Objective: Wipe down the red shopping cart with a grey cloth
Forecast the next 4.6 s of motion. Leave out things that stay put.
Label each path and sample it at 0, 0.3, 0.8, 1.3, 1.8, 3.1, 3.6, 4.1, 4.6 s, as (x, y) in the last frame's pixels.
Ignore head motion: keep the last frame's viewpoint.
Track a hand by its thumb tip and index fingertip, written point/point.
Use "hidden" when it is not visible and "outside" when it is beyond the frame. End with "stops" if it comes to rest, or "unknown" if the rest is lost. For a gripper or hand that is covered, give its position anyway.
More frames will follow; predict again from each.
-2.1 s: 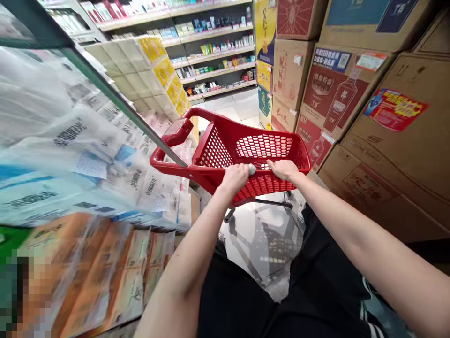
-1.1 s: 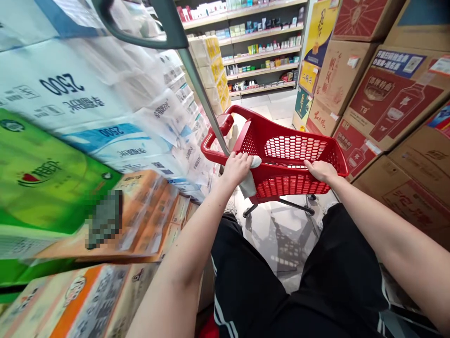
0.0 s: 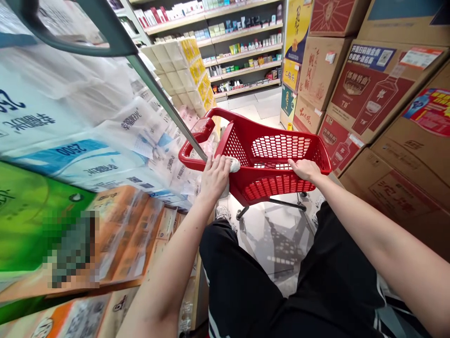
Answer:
grey cloth: (233, 168) (238, 165) (273, 181) (264, 182) (258, 185) (235, 178) (240, 178) (250, 176) (256, 179)
left hand: (227, 171)/(232, 160) (235, 170)/(236, 158) (267, 165)/(261, 166) (258, 169)/(260, 161) (256, 168)/(254, 169) (230, 166)/(232, 161) (242, 168)/(236, 165) (250, 158)/(241, 164) (253, 171)/(255, 169)
right hand: (289, 160)/(297, 171) (288, 160)/(296, 171) (289, 159)/(297, 171) (289, 159)/(296, 171) (287, 160)/(295, 172) (291, 157)/(297, 170) (292, 159)/(300, 170) (272, 159)/(281, 170) (277, 159)/(287, 170)

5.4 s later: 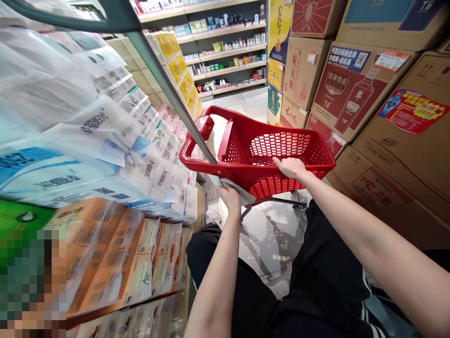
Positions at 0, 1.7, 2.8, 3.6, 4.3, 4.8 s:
grey cloth: (238, 191) (207, 171) (224, 167) (230, 169) (225, 167) (220, 154)
left hand: (223, 183)/(218, 176) (225, 171)/(215, 165) (214, 148)/(202, 142) (217, 146)/(205, 144) (208, 139)/(206, 146) (195, 127)/(202, 132)

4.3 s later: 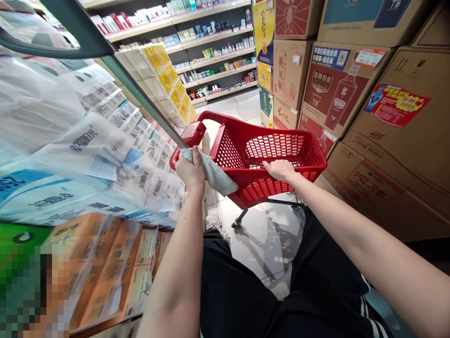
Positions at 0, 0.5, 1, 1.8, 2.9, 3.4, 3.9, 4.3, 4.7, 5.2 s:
grey cloth: (214, 175) (207, 162) (218, 178) (215, 167) (223, 173) (228, 177) (222, 182) (200, 170) (222, 185) (220, 182)
left hand: (194, 149)/(193, 156) (179, 139)/(188, 142) (209, 160)/(192, 156) (197, 144)/(187, 144) (209, 154)/(199, 153) (219, 159)/(217, 155) (219, 168)/(219, 162) (185, 147)/(184, 140) (217, 178)/(219, 162) (216, 166)/(213, 164)
right hand: (263, 163)/(273, 172) (264, 161)/(273, 170) (265, 162)/(273, 171) (265, 160)/(274, 169) (266, 159)/(275, 166) (258, 152)/(265, 163) (257, 155)/(264, 166) stops

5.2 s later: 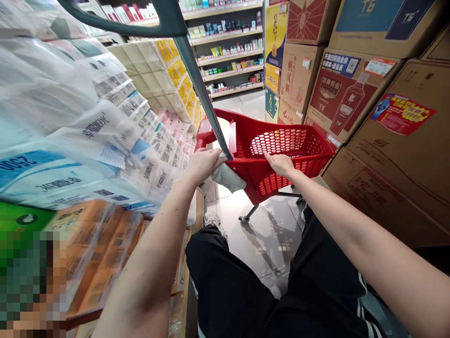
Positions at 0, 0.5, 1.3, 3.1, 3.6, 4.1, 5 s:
grey cloth: (228, 177) (235, 175) (241, 170) (233, 176) (217, 165) (203, 154) (209, 156)
left hand: (226, 160)/(222, 158) (227, 164)/(222, 159) (230, 161)/(227, 159) (225, 171)/(226, 164) unknown
right hand: (266, 154)/(271, 166) (266, 155)/(272, 167) (250, 152)/(255, 163) (249, 156)/(254, 166) stops

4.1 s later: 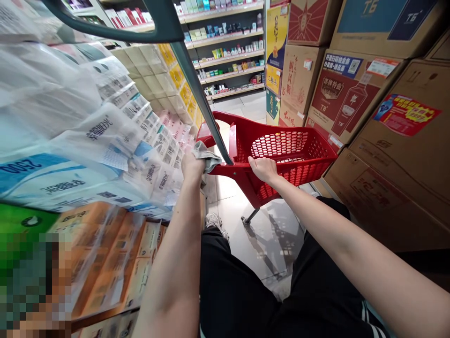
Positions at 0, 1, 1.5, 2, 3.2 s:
grey cloth: (205, 156) (211, 157) (212, 162) (215, 165) hidden
left hand: (203, 151)/(202, 154) (208, 141)/(205, 149) (211, 159)/(205, 155) (210, 157)/(209, 154) unknown
right hand: (250, 157)/(255, 168) (252, 158)/(257, 171) (255, 163)/(260, 176) (257, 162)/(261, 173) (229, 163)/(236, 167)

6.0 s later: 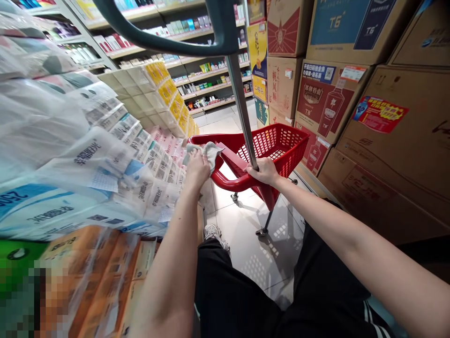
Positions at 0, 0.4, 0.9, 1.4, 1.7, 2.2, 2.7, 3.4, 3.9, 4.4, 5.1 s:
red shopping cart: (255, 160) (254, 161) (252, 161) (250, 161) (248, 161) (239, 164) (231, 166) (234, 167) (237, 165) (237, 165) (242, 164)
grey cloth: (207, 153) (219, 162) (224, 166) (233, 165) (234, 162) (230, 173) (209, 167) (207, 160) (208, 162) (193, 160) (225, 173)
left hand: (209, 154)/(207, 149) (216, 163)/(219, 153) (223, 164)/(229, 158) (229, 153)/(227, 158) (228, 151)/(227, 156) (230, 165)/(229, 170) (202, 160)/(206, 166) (196, 161)/(203, 156) (209, 172)/(202, 159) (199, 162)/(199, 159) (222, 172)/(222, 170)

